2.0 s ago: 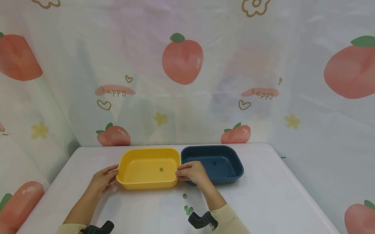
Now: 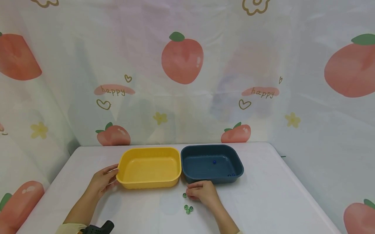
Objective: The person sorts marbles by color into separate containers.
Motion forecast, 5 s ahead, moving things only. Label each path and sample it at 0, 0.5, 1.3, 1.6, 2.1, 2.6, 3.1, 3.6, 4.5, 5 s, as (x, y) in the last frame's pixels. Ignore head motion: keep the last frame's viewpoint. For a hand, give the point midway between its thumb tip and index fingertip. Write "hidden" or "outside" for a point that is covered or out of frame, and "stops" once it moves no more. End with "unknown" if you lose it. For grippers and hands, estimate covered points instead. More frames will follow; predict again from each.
green glass marble: (185, 195) (185, 195) (183, 195) (183, 195) (184, 194) (185, 193) (184, 192) (183, 190) (179, 175) (177, 173)
right hand: (193, 189) (192, 191) (191, 194) (191, 194) (191, 194) (191, 192) (190, 192) (190, 190) (186, 174) (184, 171)

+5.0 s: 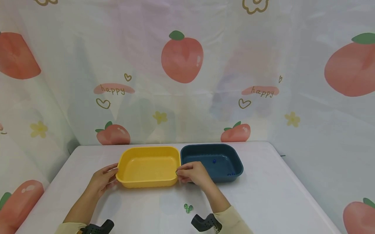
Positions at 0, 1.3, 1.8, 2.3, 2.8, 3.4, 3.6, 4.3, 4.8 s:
green glass marble: (176, 172) (131, 173) (131, 173) (131, 173) (131, 173) hidden hidden hidden hidden
right hand: (183, 170) (183, 170) (186, 172) (191, 178) (199, 187) (201, 198) (201, 199) (198, 203) (196, 204)

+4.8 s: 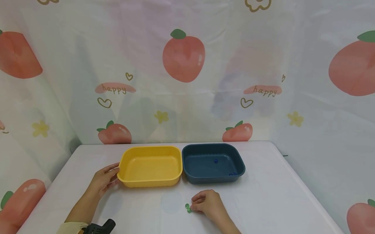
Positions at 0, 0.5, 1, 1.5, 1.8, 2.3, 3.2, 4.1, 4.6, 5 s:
green glass marble: (192, 207) (192, 207) (192, 207) (192, 205) (191, 202) (190, 196) (185, 186) (180, 173) (176, 171) (174, 171)
right hand: (198, 204) (198, 205) (198, 204) (198, 202) (198, 199) (196, 194) (193, 182) (188, 171) (185, 168) (183, 168)

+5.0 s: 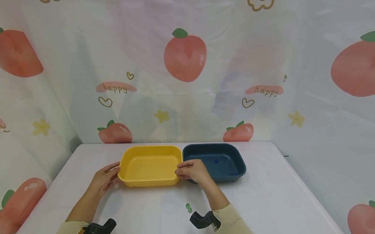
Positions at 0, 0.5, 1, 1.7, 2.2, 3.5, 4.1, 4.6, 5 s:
green glass marble: (176, 172) (175, 173) (143, 158) stops
right hand: (184, 168) (183, 169) (183, 170) (187, 178) (196, 187) (194, 201) stops

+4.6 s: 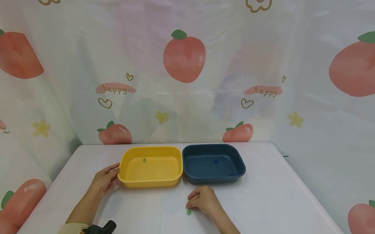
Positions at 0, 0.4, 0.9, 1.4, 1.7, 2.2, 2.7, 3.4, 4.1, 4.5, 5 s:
green glass marble: (187, 206) (187, 206) (185, 201) (182, 195) (180, 190) (177, 180) (174, 178) (172, 176) (153, 180) stops
right hand: (194, 202) (194, 201) (193, 197) (189, 191) (188, 185) (185, 178) (183, 174) (181, 172) (181, 172) (183, 175) (186, 181)

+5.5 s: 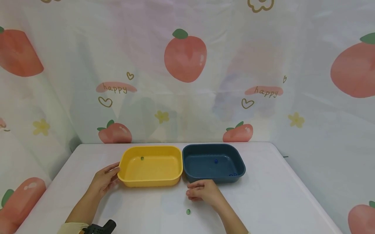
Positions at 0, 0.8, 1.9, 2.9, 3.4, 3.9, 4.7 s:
green glass marble: (188, 212) (188, 212) (188, 210) (187, 209) (187, 203) (185, 197) (180, 183)
right hand: (194, 189) (197, 205) (193, 209) (194, 208) (194, 202) (191, 195) (187, 180)

